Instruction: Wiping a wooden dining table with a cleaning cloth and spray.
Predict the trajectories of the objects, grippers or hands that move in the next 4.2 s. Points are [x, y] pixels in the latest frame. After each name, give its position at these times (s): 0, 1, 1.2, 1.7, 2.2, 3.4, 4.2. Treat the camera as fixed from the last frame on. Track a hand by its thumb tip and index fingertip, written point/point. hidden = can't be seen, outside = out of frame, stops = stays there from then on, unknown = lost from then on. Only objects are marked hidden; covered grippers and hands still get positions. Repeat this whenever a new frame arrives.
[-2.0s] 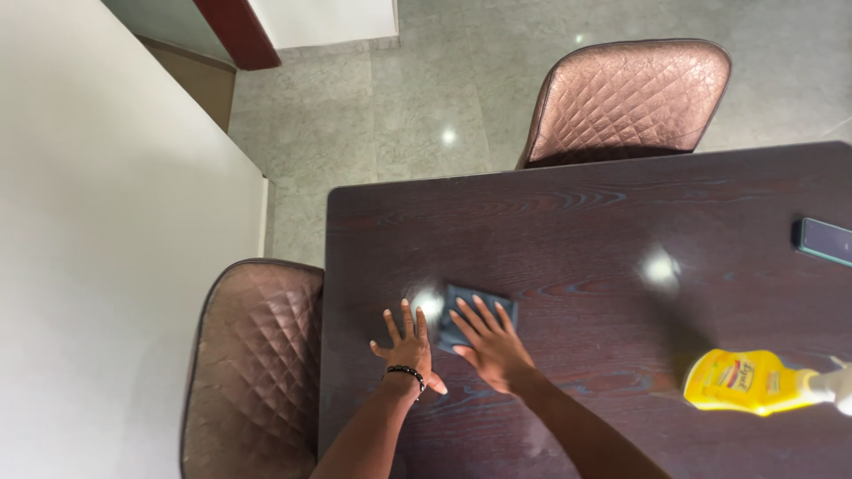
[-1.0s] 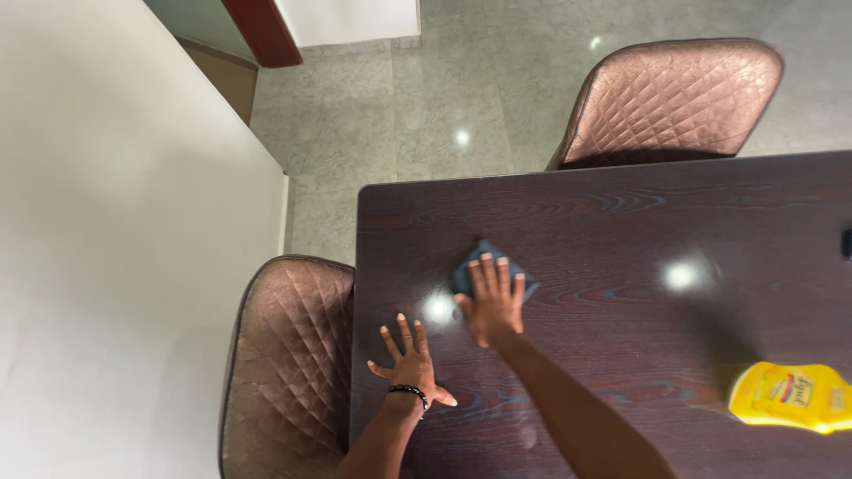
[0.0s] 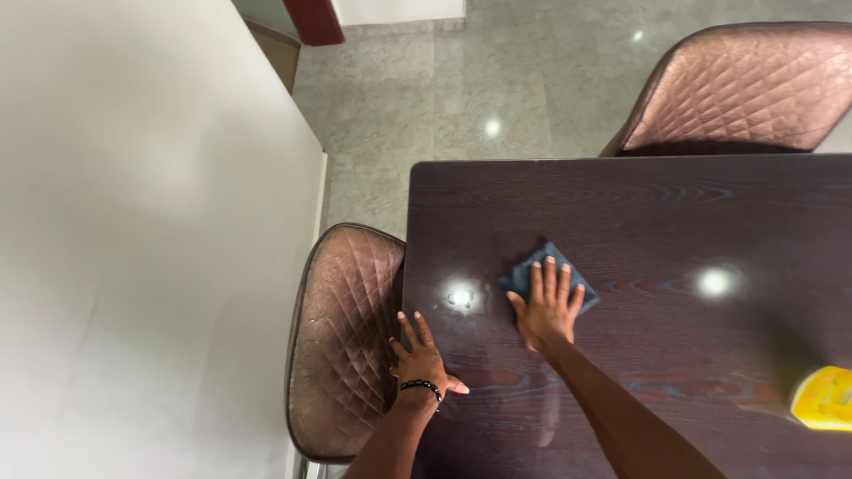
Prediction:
dark blue cleaning cloth: [549, 283] [541, 304] [504, 275] [421, 317] [453, 297] [546, 340] [481, 438]
left hand: [468, 390]/[414, 312] [456, 394]/[391, 342] [454, 393]/[390, 341] [445, 392]/[388, 342] [452, 398]/[396, 363] [448, 403]/[399, 359] [433, 399]/[421, 365]
right hand: [511, 292]/[538, 263] [512, 322]/[524, 288] [472, 293]/[486, 260] [400, 351]/[394, 315] [436, 322]/[430, 291] [511, 348]/[535, 318] [468, 453]/[458, 425]

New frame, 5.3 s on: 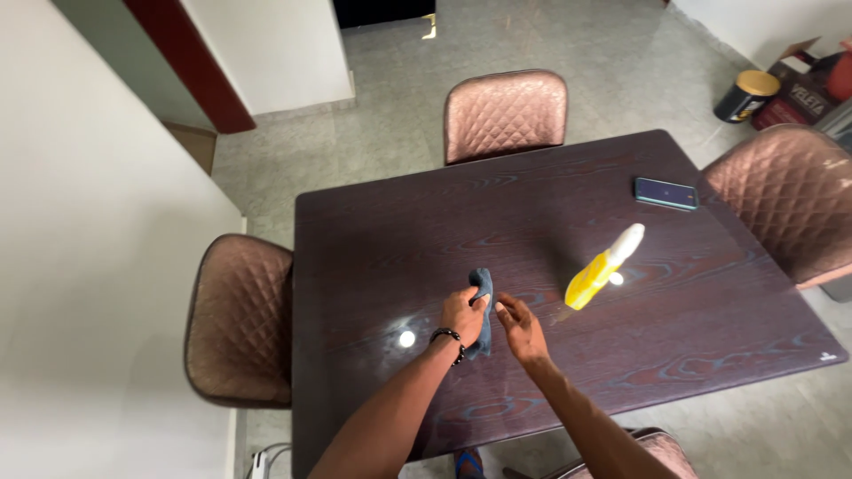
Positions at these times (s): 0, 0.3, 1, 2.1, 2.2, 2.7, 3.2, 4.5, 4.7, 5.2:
dark blue cleaning cloth: [481, 309] [516, 308] [609, 308] [588, 280] [581, 282] [525, 308] [490, 382] [531, 428] [540, 423] [526, 404]
yellow spray bottle: [600, 270] [600, 270] [600, 270] [554, 291] [546, 297] [457, 365] outside outside outside outside
left hand: [486, 295]/[477, 288] [532, 275]/[522, 287] [586, 273]/[557, 234] [569, 258]/[548, 256] [559, 259]/[537, 258] [479, 299]/[470, 297] [404, 405]/[401, 399] [478, 446]/[459, 445] [491, 421]/[479, 442] [467, 414]/[457, 424]
right hand: [498, 307]/[500, 295] [546, 294]/[509, 288] [618, 301]/[608, 302] [596, 270]/[589, 271] [590, 273]/[586, 272] [533, 299]/[533, 293] [496, 379]/[502, 365] [540, 428]/[538, 414] [547, 423]/[545, 410] [533, 403]/[535, 386]

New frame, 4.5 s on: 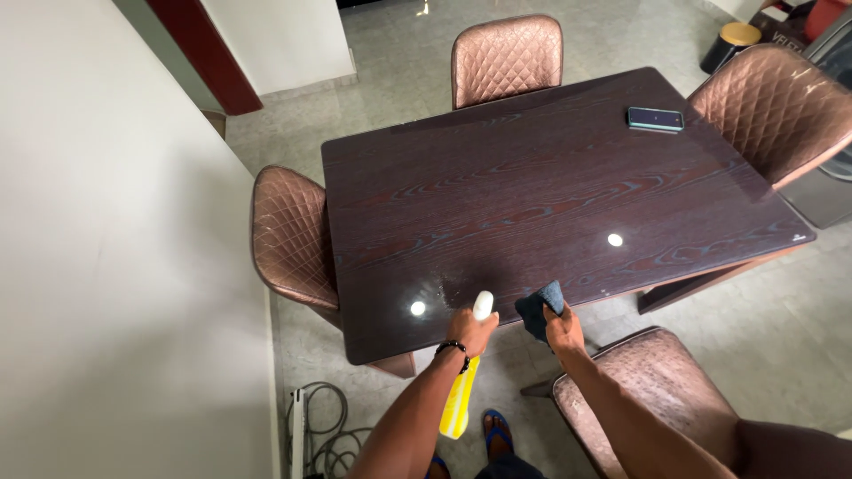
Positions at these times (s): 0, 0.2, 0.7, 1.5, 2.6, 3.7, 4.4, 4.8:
dark blue cleaning cloth: [539, 307] [546, 303] [534, 290] [472, 296] [461, 301] [495, 268] [564, 268] [587, 267]
yellow spray bottle: [465, 371] [479, 352] [474, 352] [418, 382] [404, 404] [431, 344] [506, 325] [521, 324]
left hand: [497, 313]/[482, 319] [506, 292]/[498, 313] [487, 289]/[479, 302] [413, 317]/[413, 331] [389, 344]/[387, 356] [436, 282]/[430, 292] [523, 269]/[517, 280] [551, 282]/[533, 285]
right hand: [546, 304]/[544, 298] [552, 300]/[550, 294] [539, 286]/[541, 277] [477, 292]/[477, 288] [465, 298]/[465, 292] [499, 267]/[499, 257] [569, 266]/[568, 259] [591, 264]/[591, 257]

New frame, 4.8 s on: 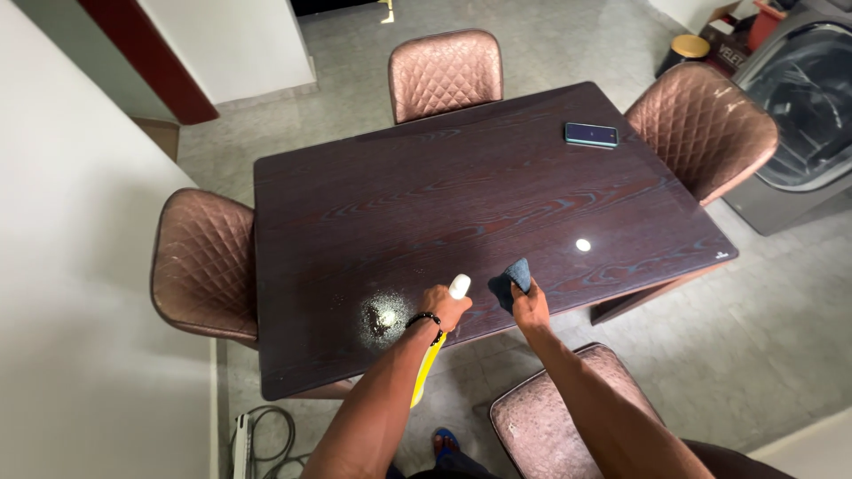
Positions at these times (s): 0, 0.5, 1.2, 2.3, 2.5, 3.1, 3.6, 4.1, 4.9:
dark blue cleaning cloth: [510, 283] [499, 275] [470, 254] [494, 199] [495, 198] [497, 198] [490, 199] [469, 230] [464, 281]
yellow spray bottle: [434, 345] [403, 310] [338, 215] [460, 104] [468, 96] [470, 113] [428, 114] stops
left hand: [467, 301]/[453, 303] [454, 284]/[442, 285] [427, 217]/[420, 213] [476, 175]/[466, 165] [478, 173]/[467, 163] [479, 191]/[457, 170] [441, 208]/[430, 184] [398, 235]/[391, 208] [398, 302]/[397, 271]
right hand: [513, 281]/[515, 274] [501, 273]/[508, 268] [471, 253]/[475, 250] [495, 198]/[501, 195] [496, 196]/[501, 195] [497, 195]/[503, 195] [489, 196]/[496, 196] [472, 222]/[480, 226] [463, 304]/[460, 276]

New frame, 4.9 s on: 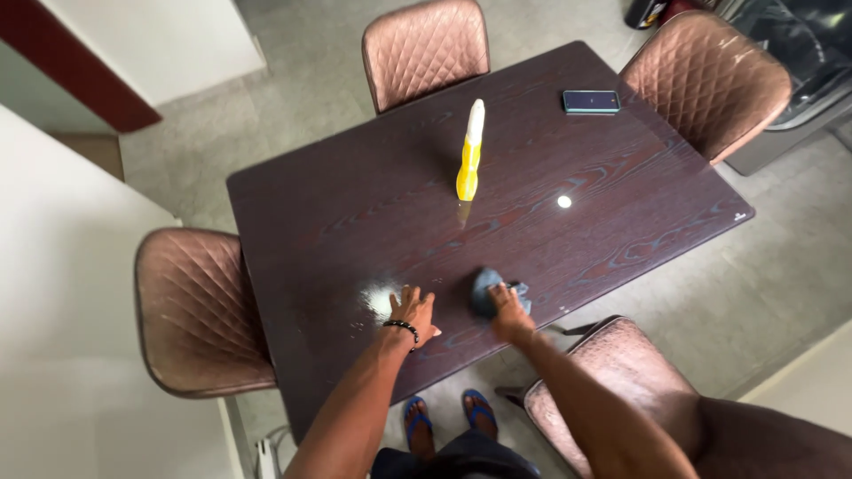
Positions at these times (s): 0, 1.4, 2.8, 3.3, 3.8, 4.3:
dark blue cleaning cloth: [497, 293] [469, 295] [460, 299] [469, 245] [464, 275] [443, 277]
left hand: [437, 331]/[428, 296] [434, 346]/[417, 309] [418, 348]/[402, 311] [412, 351]/[395, 315] [416, 344]/[394, 312] [421, 343]/[396, 313]
right hand: [499, 316]/[492, 287] [460, 325]/[454, 293] [470, 328]/[441, 297] [455, 268]/[450, 239] [470, 304]/[448, 287] [448, 308]/[425, 289]

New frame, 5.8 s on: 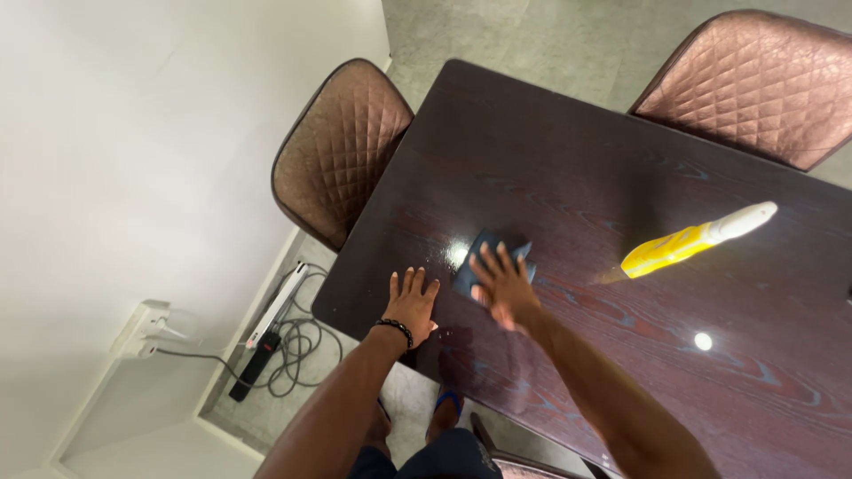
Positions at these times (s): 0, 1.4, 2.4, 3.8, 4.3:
dark blue cleaning cloth: [494, 265] [470, 228] [440, 283] [431, 266] [461, 251]
left hand: [433, 324]/[435, 279] [410, 308]/[407, 265] [397, 316]/[392, 272] [374, 320]/[372, 275] [354, 319]/[362, 275]
right hand: [475, 295]/[475, 256] [446, 248]/[447, 214] [435, 315]/[420, 289] [420, 293]/[412, 263] [438, 262]/[449, 234]

